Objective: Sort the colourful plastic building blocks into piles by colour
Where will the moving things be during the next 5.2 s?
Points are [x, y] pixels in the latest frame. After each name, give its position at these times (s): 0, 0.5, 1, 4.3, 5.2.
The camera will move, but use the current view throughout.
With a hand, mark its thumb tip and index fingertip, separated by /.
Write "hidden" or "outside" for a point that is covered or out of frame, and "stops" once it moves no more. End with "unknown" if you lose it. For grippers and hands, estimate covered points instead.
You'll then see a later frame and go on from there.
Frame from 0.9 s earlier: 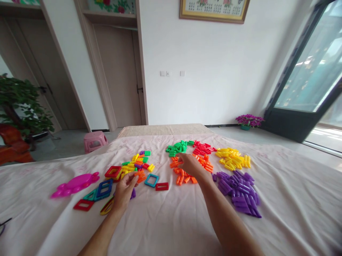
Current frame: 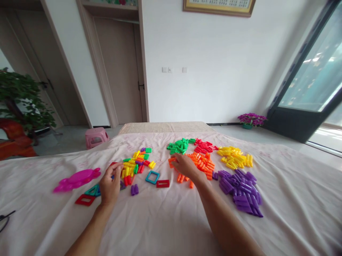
red block: [146, 163] [146, 163] [146, 163] [146, 163] [154, 162]
left hand: [119, 167]/[121, 164] [107, 173]/[106, 171] [108, 172]/[108, 171] [113, 171]/[112, 165] [112, 171]/[112, 165]
right hand: [175, 162]/[172, 159] [173, 162]/[169, 160] [153, 167]/[152, 163] [194, 149]/[192, 148] [155, 164]/[155, 163]

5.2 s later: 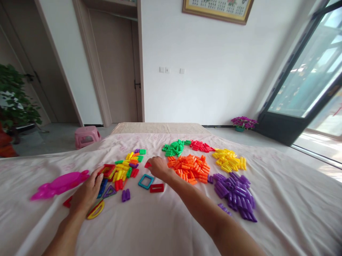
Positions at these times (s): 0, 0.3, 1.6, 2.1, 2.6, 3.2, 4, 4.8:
red block: [148, 164] [186, 142] hidden hidden hidden hidden hidden hidden
red square tile: [107, 170] [107, 170] hidden hidden hidden [124, 170] stops
blue square tile: [103, 186] [103, 186] hidden hidden hidden [109, 194] [120, 185] [120, 185]
yellow semicircle tile: [96, 210] [96, 210] hidden [112, 206] stops
right hand: [150, 167]/[149, 165] [186, 144]/[186, 142] [157, 183]/[152, 183] [159, 181]/[153, 181] [162, 180]/[157, 176] [162, 179]/[158, 172] [161, 182]/[156, 173] [154, 176]/[154, 167]

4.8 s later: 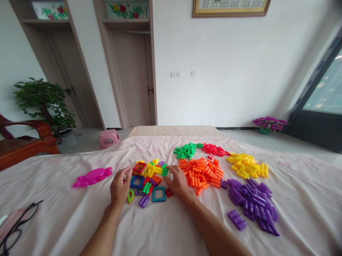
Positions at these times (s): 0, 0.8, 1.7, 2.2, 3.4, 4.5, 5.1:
green block: [165, 171] [173, 161] hidden hidden hidden hidden hidden
yellow block: [150, 173] [149, 175] [153, 176] [220, 155] hidden hidden hidden
yellow block: hidden hidden hidden [155, 163] [154, 164] [237, 157] hidden
left hand: [130, 173]/[131, 168] [145, 175]/[145, 172] [147, 178]/[147, 176] [121, 173]/[123, 173] [127, 174]/[128, 173] stops
right hand: [165, 176]/[166, 168] [174, 164]/[175, 157] [155, 177]/[155, 176] [224, 156]/[224, 156] [157, 165]/[155, 162] [239, 159]/[237, 154] [161, 170]/[158, 166]

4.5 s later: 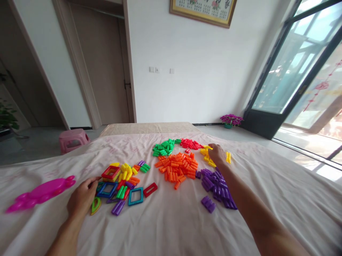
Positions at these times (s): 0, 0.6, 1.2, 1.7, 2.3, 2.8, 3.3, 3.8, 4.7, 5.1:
orange block: [137, 168] [137, 168] [138, 171] [161, 158] hidden hidden hidden hidden hidden hidden
green block: [145, 169] [145, 169] [145, 169] [145, 169] [143, 171] [148, 162] hidden hidden hidden hidden
orange block: [134, 181] [134, 181] [134, 181] [134, 181] [134, 181] [134, 181] [134, 181] [134, 179] [167, 155] hidden
right hand: [210, 150]/[209, 145] [139, 169]/[135, 165] [137, 175]/[137, 170] [166, 158]/[162, 157] [145, 173]/[141, 169] [151, 164]/[151, 164] [149, 162]/[145, 161] [135, 181]/[135, 176] [166, 154]/[164, 153] [143, 176]/[136, 175]

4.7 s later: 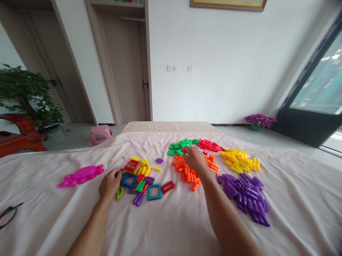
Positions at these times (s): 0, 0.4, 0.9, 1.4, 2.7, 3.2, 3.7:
thin yellow block: [157, 169] [160, 166] [163, 161] [220, 153] hidden hidden hidden
small purple block: [159, 161] [159, 161] [159, 161] [159, 161] [158, 164] [216, 164] hidden
right hand: [185, 155]/[182, 153] [161, 174]/[154, 172] [166, 164]/[162, 158] [223, 156]/[219, 153] [161, 166]/[159, 166] [218, 167]/[214, 161] [227, 220]/[218, 201]

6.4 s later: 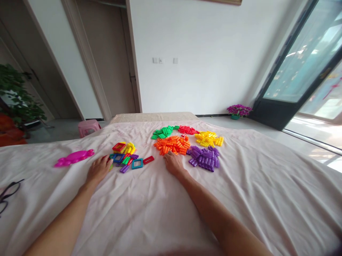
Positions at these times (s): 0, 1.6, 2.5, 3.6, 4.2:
yellow block: hidden hidden [137, 156] [198, 130] hidden
red square tile: [119, 147] hidden [127, 152] stops
right hand: [166, 158]/[165, 160] [162, 163]/[160, 166] [149, 153]/[146, 148] [197, 131]/[197, 127] [143, 151]/[139, 146]

